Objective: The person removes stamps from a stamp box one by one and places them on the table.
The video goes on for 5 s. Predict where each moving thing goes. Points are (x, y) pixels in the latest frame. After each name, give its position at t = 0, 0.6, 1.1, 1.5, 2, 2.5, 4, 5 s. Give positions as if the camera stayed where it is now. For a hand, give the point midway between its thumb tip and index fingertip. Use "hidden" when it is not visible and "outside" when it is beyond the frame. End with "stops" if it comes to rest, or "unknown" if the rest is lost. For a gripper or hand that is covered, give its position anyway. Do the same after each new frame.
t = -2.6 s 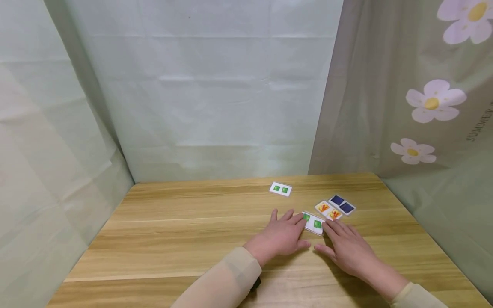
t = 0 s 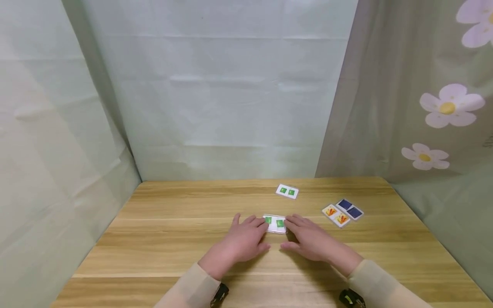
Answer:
clear plastic lid: (274, 223) (267, 223) (267, 223) (267, 223) (267, 223) (267, 223) (268, 222) (261, 213)
left hand: (261, 236) (256, 236) (255, 236) (255, 229) (256, 223) (258, 225) (258, 224) (248, 215)
right hand: (275, 234) (268, 233) (267, 232) (269, 229) stops

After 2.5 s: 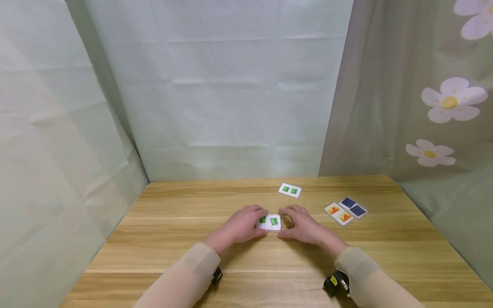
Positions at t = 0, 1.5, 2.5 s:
clear plastic lid: (269, 222) (269, 221) (262, 212)
left hand: (259, 223) (260, 223) (250, 214)

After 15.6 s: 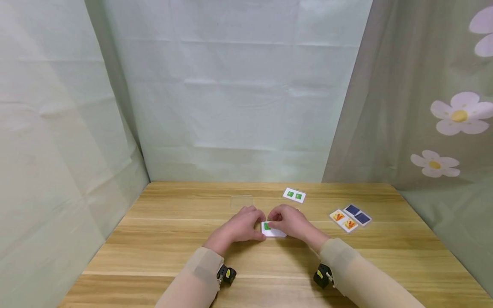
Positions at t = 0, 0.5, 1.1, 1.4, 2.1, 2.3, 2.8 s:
green stamp: (267, 226) (268, 226) (268, 225) (268, 225) (270, 220) (274, 217) (286, 212)
right hand: (260, 224) (260, 226) (260, 225) (261, 225) (265, 220) (268, 217) (279, 210)

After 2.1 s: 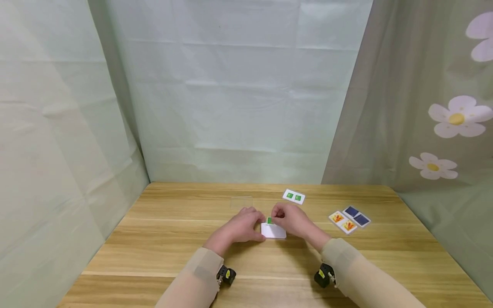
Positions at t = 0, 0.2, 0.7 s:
green stamp: (270, 221) (274, 218) (285, 213)
right hand: (265, 221) (267, 218) (279, 211)

